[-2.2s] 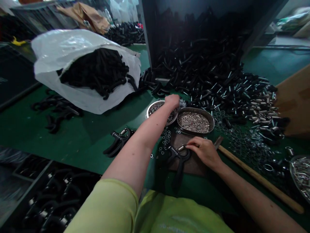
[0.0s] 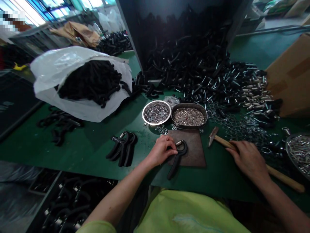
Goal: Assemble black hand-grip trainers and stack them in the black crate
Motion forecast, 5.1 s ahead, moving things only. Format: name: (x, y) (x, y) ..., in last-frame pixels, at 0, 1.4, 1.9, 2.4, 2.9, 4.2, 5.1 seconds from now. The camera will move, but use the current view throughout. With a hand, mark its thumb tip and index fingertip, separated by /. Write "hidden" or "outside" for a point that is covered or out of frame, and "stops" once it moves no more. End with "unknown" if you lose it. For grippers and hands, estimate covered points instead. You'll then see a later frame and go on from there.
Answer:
black hand-grip trainer: (176, 155) (176, 154) (177, 151) (176, 151) (177, 150) (122, 148) (118, 146)
wooden-handled hammer: (247, 156) (224, 152) (222, 154) (221, 155) (217, 162) (237, 152) (254, 161)
left hand: (178, 152)/(176, 152) (178, 150)/(176, 150) (178, 146)/(177, 146) (179, 146)/(177, 144) (173, 154)/(170, 149) (116, 146)/(113, 147) (181, 82)/(176, 84)
right hand: (228, 148)/(229, 144) (215, 146)/(207, 136) (215, 149)/(207, 140) (213, 150)/(205, 141) (208, 161)/(194, 147) (232, 156)/(226, 143) (253, 103)/(248, 103)

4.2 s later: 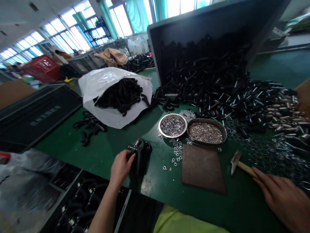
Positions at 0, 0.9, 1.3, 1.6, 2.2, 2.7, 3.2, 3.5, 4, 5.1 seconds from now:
wooden-handled hammer: (266, 181) (292, 198) stops
black slotted grip handle: hidden hidden (190, 92) (173, 110) (164, 172) (195, 177) (200, 180) (210, 191) (215, 182) (215, 179)
silver coil spring: hidden hidden hidden (270, 130) (241, 157) (224, 183) (220, 175) (222, 173) (221, 167) (214, 166)
left hand: (134, 153)/(131, 154) (198, 97)/(192, 98) (194, 91)/(191, 90) (175, 105)/(175, 103) (160, 172)/(167, 170) (213, 183)/(209, 174) (212, 181)/(211, 178) (226, 188)/(219, 182) (235, 198)/(226, 188) (223, 171)/(219, 181)
right hand: (260, 186)/(252, 168) (284, 125)/(277, 124) (274, 127)/(274, 127) (267, 131)/(268, 131) (245, 156)/(239, 154) (221, 186)/(221, 182) (219, 174)/(218, 170) (222, 175)/(219, 170) (219, 165)/(216, 162) (222, 167)/(215, 168)

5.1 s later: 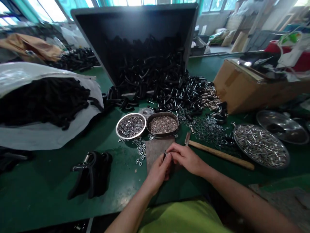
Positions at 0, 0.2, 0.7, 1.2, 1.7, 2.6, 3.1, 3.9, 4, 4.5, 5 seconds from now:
black slotted grip handle: (168, 162) (164, 170) (160, 167) (160, 167) (151, 167) (154, 159) (157, 159) (156, 160) (156, 158) (157, 160) (143, 161)
silver coil spring: (166, 152) (173, 153) (154, 147) (152, 147) (144, 148) (154, 146) (159, 147) (159, 147) (159, 147) (160, 146) (152, 143)
adjustment screw with black knob: hidden hidden (199, 125) (161, 154) (155, 155) (156, 158) (159, 159) (158, 159) (158, 159) (159, 159) hidden
left hand: (171, 153)/(173, 163) (168, 154)/(173, 164) (156, 150)/(158, 155) (156, 152)/(158, 155) (149, 153)/(151, 155) (160, 162)/(153, 152) (162, 166)/(156, 152) (162, 167)/(156, 148) (162, 167)/(157, 146) (161, 167)/(158, 148) (141, 149)/(146, 146)
right hand: (172, 150)/(168, 153) (204, 127)/(198, 128) (203, 128)/(199, 126) (164, 155)/(160, 154) (157, 156)/(154, 152) (144, 134)/(146, 137) (130, 124)/(130, 124) (157, 150)/(156, 153) (155, 139)/(154, 141) (142, 115)/(143, 114) (143, 112)/(144, 113)

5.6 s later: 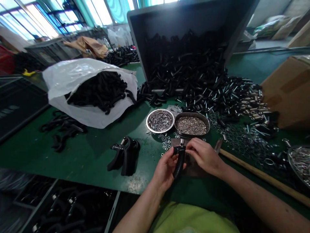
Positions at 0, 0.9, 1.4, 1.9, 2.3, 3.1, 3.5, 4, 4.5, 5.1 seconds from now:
wooden-handled hammer: (259, 175) (263, 177) (236, 173) (262, 178) (258, 177) stops
black slotted grip handle: (179, 163) (184, 162) (184, 162) (185, 161) (183, 161) (190, 159) (195, 157) (197, 174) (206, 182) (198, 181)
black hooked grip handle: hidden hidden hidden hidden hidden (128, 93) (141, 105) (177, 152) (184, 161) (181, 166)
silver coil spring: (182, 142) (192, 151) (192, 151) (193, 152) (190, 153) (193, 143) (194, 137) (196, 144) (201, 149) (193, 155)
adjustment screw with black knob: hidden (188, 162) (188, 162) (189, 161) (186, 161) (196, 153) (202, 147) (204, 159) (211, 161) (202, 160)
left hand: (173, 148)/(180, 149) (191, 172)/(185, 154) (191, 172)/(185, 154) (191, 173)/(185, 154) (190, 172)/(182, 154) (137, 97)/(134, 95) (144, 111)/(139, 99) (207, 172)/(190, 148) (207, 171)/(195, 150) (199, 176)/(183, 148)
right hand: (187, 148)/(187, 151) (234, 160)/(237, 159) (215, 164)/(203, 156) (230, 162)/(227, 153) (188, 155)/(187, 154) unknown

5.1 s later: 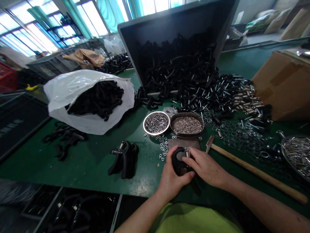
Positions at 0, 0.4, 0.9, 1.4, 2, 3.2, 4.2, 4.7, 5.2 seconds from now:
wooden-handled hammer: (253, 171) (253, 171) (253, 171) (253, 171) (253, 171) (220, 169) (248, 165) hidden hidden
black slotted grip handle: (193, 179) (191, 178) (186, 169) (186, 169) (187, 169) (187, 170) (169, 157) (173, 159) (174, 162)
black hooked grip handle: (178, 165) (179, 164) (175, 163) (175, 163) (174, 164) (175, 159) (182, 166) (186, 163) (187, 164)
silver coil spring: (187, 153) (186, 155) (181, 150) (181, 150) (182, 149) hidden (182, 147) stops
adjustment screw with black knob: (196, 158) (193, 158) (190, 158) (190, 158) (190, 158) (192, 159) (173, 147) (175, 152) (173, 151)
left hand: (193, 173)/(177, 148) (191, 174)/(181, 149) (158, 126)/(157, 125) (157, 124)/(156, 124) (167, 144)/(165, 144) (181, 163)/(178, 154) (182, 158)/(183, 157) (174, 156)/(174, 148) (169, 109)/(169, 110)
right hand: (183, 156)/(187, 162) (183, 156)/(185, 158) (162, 119)/(162, 121) (164, 117)/(160, 115) (180, 143)/(180, 145) (201, 159)/(192, 150) (221, 153)/(218, 147) (169, 111)/(169, 111) (170, 108)/(170, 108)

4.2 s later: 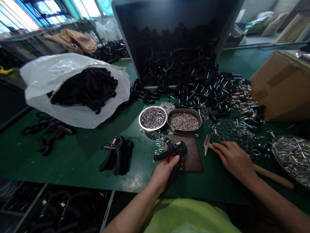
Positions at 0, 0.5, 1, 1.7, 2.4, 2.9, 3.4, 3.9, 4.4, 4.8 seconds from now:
wooden-handled hammer: (245, 164) hidden hidden (217, 141) stops
black slotted grip handle: (165, 153) (170, 156) (170, 158) (170, 158) (170, 158) (170, 158) (171, 156) (172, 155) (173, 154) (169, 157)
left hand: (179, 155)/(179, 154) (171, 154)/(172, 145) (167, 105)/(166, 105) (165, 106)/(165, 104) (161, 100)/(161, 100) (173, 138)/(171, 139) (182, 153)/(180, 152) stops
right hand: (217, 150)/(214, 144) (166, 107)/(166, 107) (168, 103)/(167, 103) (174, 104)/(172, 105) (162, 107)/(165, 106) (165, 108)/(165, 107) (169, 102)/(167, 101) (182, 139)/(182, 141) (183, 140)/(182, 142) (189, 142)/(184, 137)

